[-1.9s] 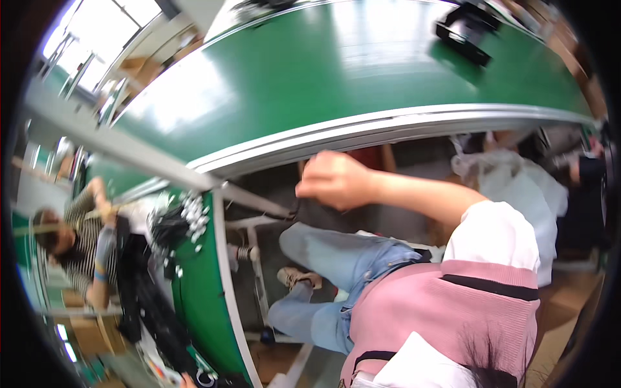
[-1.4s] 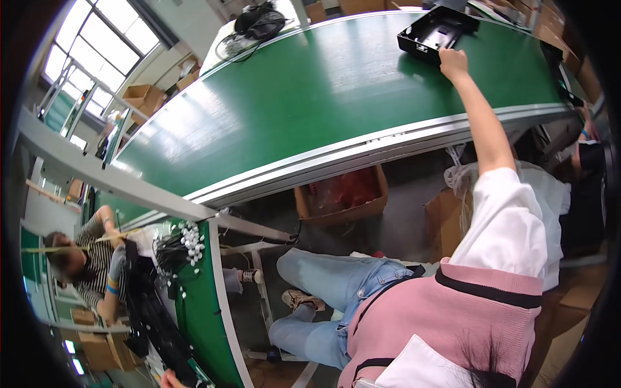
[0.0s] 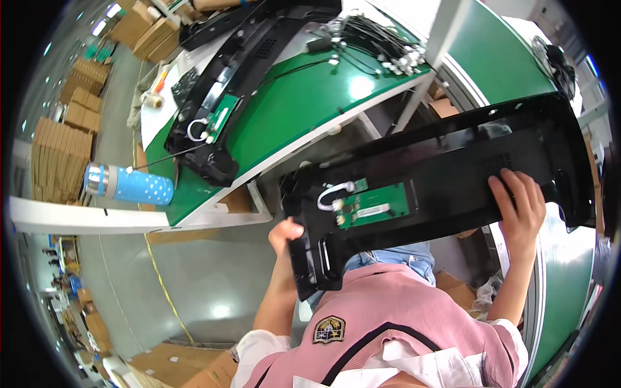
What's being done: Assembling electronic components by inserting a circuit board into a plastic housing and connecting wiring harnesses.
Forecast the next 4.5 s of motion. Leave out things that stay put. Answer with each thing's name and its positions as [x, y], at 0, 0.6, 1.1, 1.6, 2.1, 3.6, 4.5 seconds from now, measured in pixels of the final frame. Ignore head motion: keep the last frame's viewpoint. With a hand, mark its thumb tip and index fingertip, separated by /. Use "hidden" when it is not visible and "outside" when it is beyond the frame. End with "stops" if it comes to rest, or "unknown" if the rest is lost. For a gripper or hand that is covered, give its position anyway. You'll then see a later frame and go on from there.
black plastic housing with green circuit board: [432, 184] [300, 178] [288, 157] [292, 156] [287, 162] [281, 164] [310, 146]
left hand: [293, 227]/[323, 198] [260, 258]/[266, 221] [253, 257]/[255, 221] [252, 252]/[256, 215] [251, 250]/[249, 215] [247, 246]/[245, 215] [246, 247]/[253, 223]
right hand: [501, 205]/[501, 177] [422, 156]/[402, 139] [394, 141]/[370, 122] [315, 193]/[307, 174] [315, 192]/[320, 191] [308, 205]/[307, 197] [324, 205]/[329, 197]

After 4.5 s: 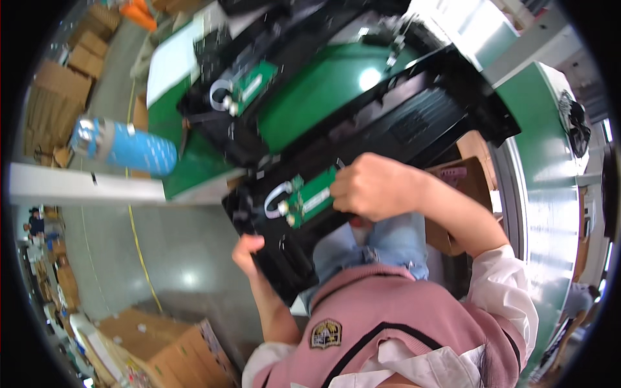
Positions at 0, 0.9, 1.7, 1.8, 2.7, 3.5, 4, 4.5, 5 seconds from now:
black plastic housing with green circuit board: [272, 58] [272, 58] [272, 58] [272, 58] [287, 45] [269, 65] [181, 79] [182, 96] [226, 78]
black plastic housing with green circuit board: [369, 150] [369, 154] [339, 168] [359, 166] [365, 166] [376, 161] [373, 164] [371, 169] [371, 158]
left hand: [253, 237]/[263, 211] [257, 235]/[267, 206] [269, 231]/[271, 200] [274, 229]/[275, 196] [281, 226]/[276, 187] [269, 235]/[268, 204] [277, 238]/[277, 206] [271, 238]/[276, 207] [267, 236]/[271, 197]
right hand: [353, 209]/[360, 202] [381, 204]/[377, 198] [306, 218]/[296, 213] [315, 201]/[304, 199] [301, 72]/[280, 71] [324, 92]/[284, 95] [233, 79]/[205, 90] [222, 95]/[202, 102] [266, 57]/[243, 50]

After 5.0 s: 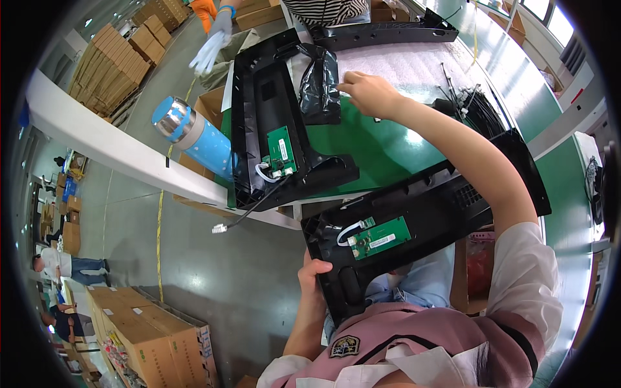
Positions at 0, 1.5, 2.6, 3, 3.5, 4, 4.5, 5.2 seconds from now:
black plastic housing with green circuit board: [427, 213] [442, 196] [441, 196] [442, 195] [444, 206] [446, 194] [448, 191] [443, 189]
black cable with white connectors: hidden hidden [509, 223] [465, 161] [481, 180] [453, 193] [477, 201] [435, 223]
left hand: [324, 264]/[332, 230] [347, 235]/[352, 232] [347, 235]/[363, 230] [346, 236]/[362, 234] [347, 237]/[364, 237] [347, 237]/[360, 238] [347, 240]/[338, 219] [344, 234]/[319, 201]
right hand: [351, 102]/[332, 91] [542, 65]/[544, 48] [515, 220]/[496, 200] [499, 181]/[495, 174] [446, 178]/[450, 161] [405, 208]/[408, 202] [437, 209]/[433, 203] [437, 220]/[434, 216]

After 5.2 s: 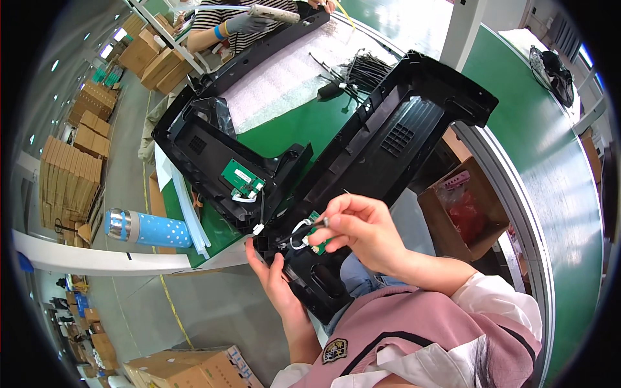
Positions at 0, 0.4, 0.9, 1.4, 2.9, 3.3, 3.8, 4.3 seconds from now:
black plastic housing with green circuit board: [364, 170] [364, 171] [362, 174] [363, 181] [371, 216] [308, 187] [289, 176] [289, 176]
black cable with white connectors: [296, 233] [267, 307] [245, 288] [252, 306] [228, 317] [208, 287] [199, 266] [217, 282]
left hand: [280, 256]/[251, 236] [283, 261]/[250, 238] [279, 261]/[277, 250] [290, 255]/[281, 247] [255, 266]/[247, 255] [234, 231]/[226, 217] [233, 212]/[225, 196] [248, 230]/[239, 212]
right hand: [336, 215]/[329, 213] [318, 228]/[316, 229] [294, 244]/[295, 242] [285, 260]/[281, 248] [398, 219]/[392, 198] [350, 179]/[348, 180] [351, 195]/[365, 208] [245, 221]/[252, 221]

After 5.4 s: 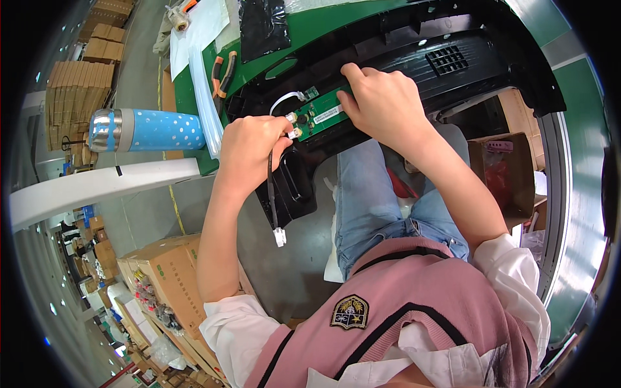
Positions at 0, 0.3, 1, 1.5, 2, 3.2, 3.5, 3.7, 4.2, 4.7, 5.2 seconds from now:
black plastic housing with green circuit board: [388, 73] [389, 69] [391, 67] [395, 65] [404, 68] [347, 11] outside outside [333, 2] [353, 5] [353, 5]
black plastic housing with green circuit board: hidden hidden hidden hidden hidden hidden hidden hidden [565, 330] hidden [544, 370]
black cable with white connectors: [271, 184] [291, 182] [293, 185] [284, 170] [256, 109] [231, 134] stops
left hand: [290, 138]/[286, 132] [289, 135]/[283, 129] [285, 138]/[284, 131] [292, 127]/[291, 123] [278, 126]/[269, 115] [236, 151]/[249, 125] [242, 114]/[253, 94] [216, 105]/[225, 94] [233, 81]/[250, 76] [508, 236]/[510, 179] [520, 267]/[543, 231]
right hand: [346, 92]/[356, 77] [343, 89]/[357, 80] [343, 88]/[353, 81] [347, 94]/[350, 80] [373, 113]/[372, 89] [425, 122]/[425, 113] [486, 197]/[488, 191] [551, 244]/[557, 240] [550, 332]/[557, 331] unknown

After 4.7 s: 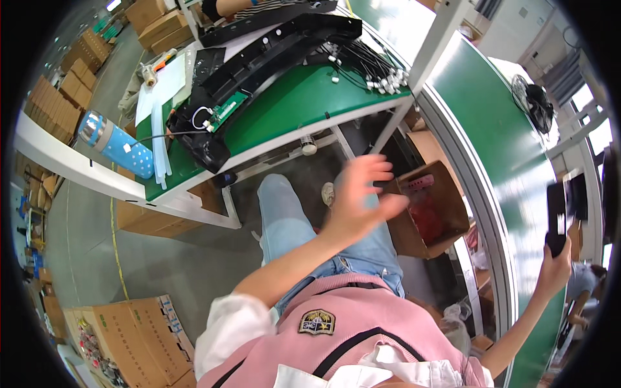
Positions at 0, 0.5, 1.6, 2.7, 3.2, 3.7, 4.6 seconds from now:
black plastic housing with green circuit board: [563, 211] [517, 249] [335, 239] [339, 234] stops
black cable with white connectors: hidden hidden [406, 83] [302, 222] [265, 227] [247, 230] [249, 253]
left hand: [401, 202]/[382, 158] [414, 207]/[430, 178] [249, 224]/[254, 213] [293, 183]/[308, 186] [245, 199]/[262, 199] [203, 197]/[218, 191] [293, 252]/[306, 237]
right hand: [551, 249]/[566, 236] [434, 317]/[449, 299] [420, 92]/[419, 94] [329, 254]/[333, 238] [312, 230]/[296, 227] [294, 240]/[284, 251] [302, 253]/[305, 253]

